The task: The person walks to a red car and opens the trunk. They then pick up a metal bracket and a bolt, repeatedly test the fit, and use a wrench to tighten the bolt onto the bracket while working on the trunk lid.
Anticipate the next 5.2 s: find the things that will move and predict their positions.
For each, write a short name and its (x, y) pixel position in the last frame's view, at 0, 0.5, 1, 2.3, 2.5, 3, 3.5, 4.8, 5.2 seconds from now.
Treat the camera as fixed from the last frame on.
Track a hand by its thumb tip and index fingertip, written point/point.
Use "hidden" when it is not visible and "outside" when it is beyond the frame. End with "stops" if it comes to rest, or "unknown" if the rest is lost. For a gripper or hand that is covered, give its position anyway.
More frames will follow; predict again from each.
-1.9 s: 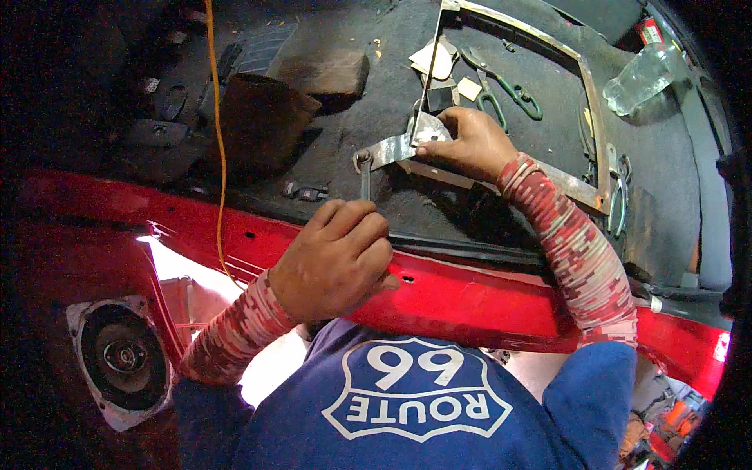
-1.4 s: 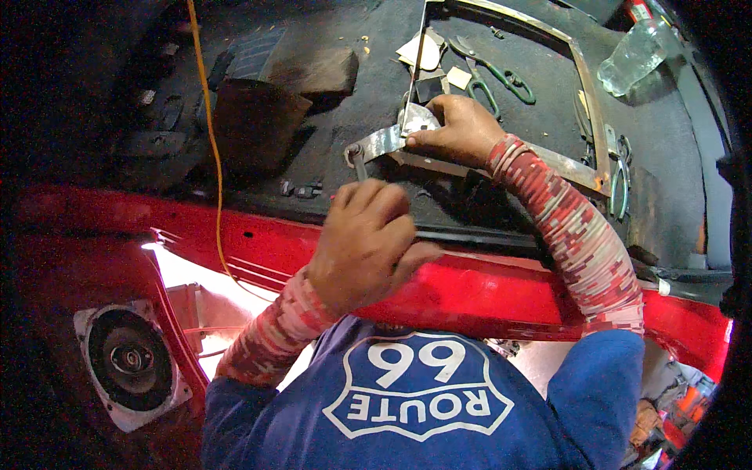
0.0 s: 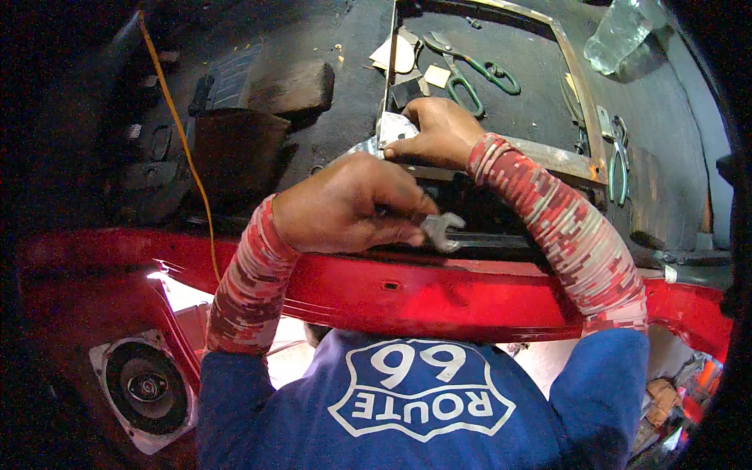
steel combination wrench: (421, 220) (325, 95) hidden hidden hidden hidden hidden hidden hidden
left hand: (412, 244)/(422, 220) (322, 111)/(320, 95) (376, 152)/(344, 125) (372, 150)/(345, 95) (365, 148)/(338, 94) (349, 151)/(329, 91) (351, 150)/(329, 99) (350, 150)/(329, 91) (355, 152)/(328, 98)
right hand: (389, 153)/(410, 132) (397, 153)/(417, 124) (413, 140)/(420, 121) (430, 129)/(420, 109) (427, 129)/(417, 109) (415, 129)/(400, 113) (398, 145)/(394, 117) (401, 143)/(407, 117) (400, 146)/(406, 117)

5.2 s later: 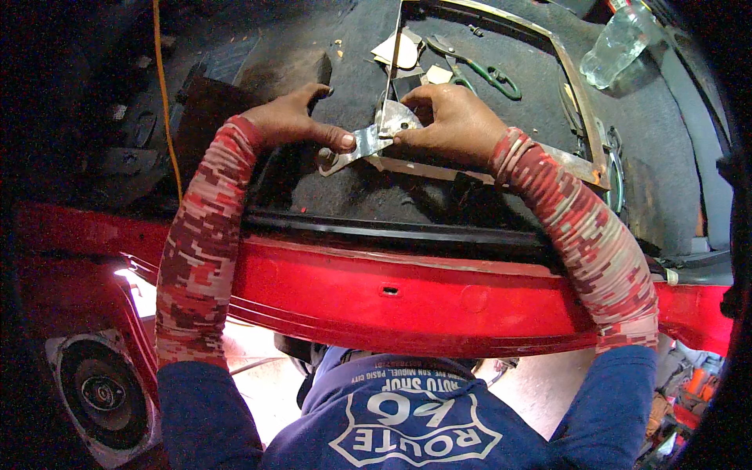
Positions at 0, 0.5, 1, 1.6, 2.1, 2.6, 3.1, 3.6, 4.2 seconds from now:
yellow work light cord: (163, 100) (163, 100) (163, 100) (163, 100) (163, 100) (163, 100) (163, 100) (173, 151) (161, 13)
left hand: (350, 144)/(323, 92) (335, 150)/(323, 91) (333, 133)/(323, 92) (326, 84)/(319, 86) (319, 85)/(304, 91) (334, 88)/(316, 86) (252, 347)/(225, 350) (175, 301)/(184, 303) (168, 43)/(115, 30)
right hand: (399, 140)/(405, 113) (389, 143)/(400, 119) (591, 171)/(593, 130) (621, 224)/(630, 199) (614, 246)/(614, 198) (623, 259)/(622, 207) (596, 255)/(608, 195) (588, 261)/(603, 191) (582, 315)/(604, 210)

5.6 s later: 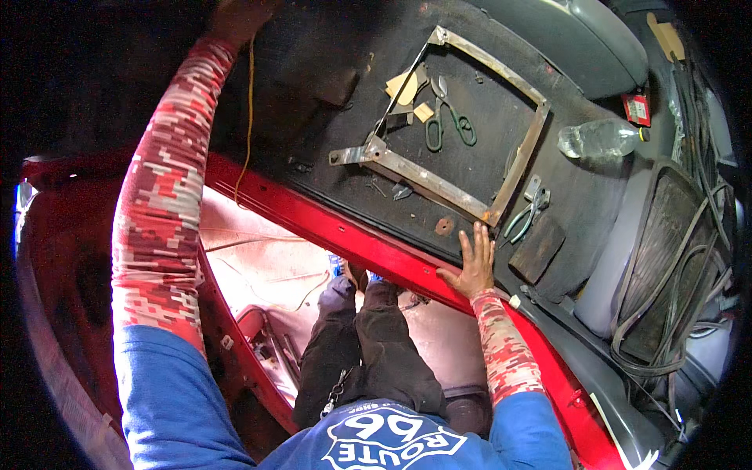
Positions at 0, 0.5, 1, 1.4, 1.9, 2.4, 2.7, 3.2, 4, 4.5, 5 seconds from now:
yellow work light cord: (249, 129) (242, 160) (242, 160) (242, 160) (242, 160) (242, 160) (242, 160) (242, 160) (242, 160) hidden hidden
red car door: (82, 329) (82, 329) (82, 329) (82, 329) (82, 329) (82, 329) (82, 329) (217, 461) (218, 469) (331, 292) (473, 115)
left hand: outside (236, 79)/(184, 70) (321, 356)/(314, 353) (331, 311)/(327, 305) (352, 393)/(345, 389) (350, 433)/(345, 425) outside outside outside outside (335, 443)/(328, 436)
right hand: (437, 273)/(463, 230) (437, 267)/(463, 224) (470, 313)/(500, 292) (465, 375)/(467, 370) (449, 402)/(448, 395) (488, 379)/(488, 367) (491, 366)/(488, 353) (446, 391)/(442, 378) outside unknown

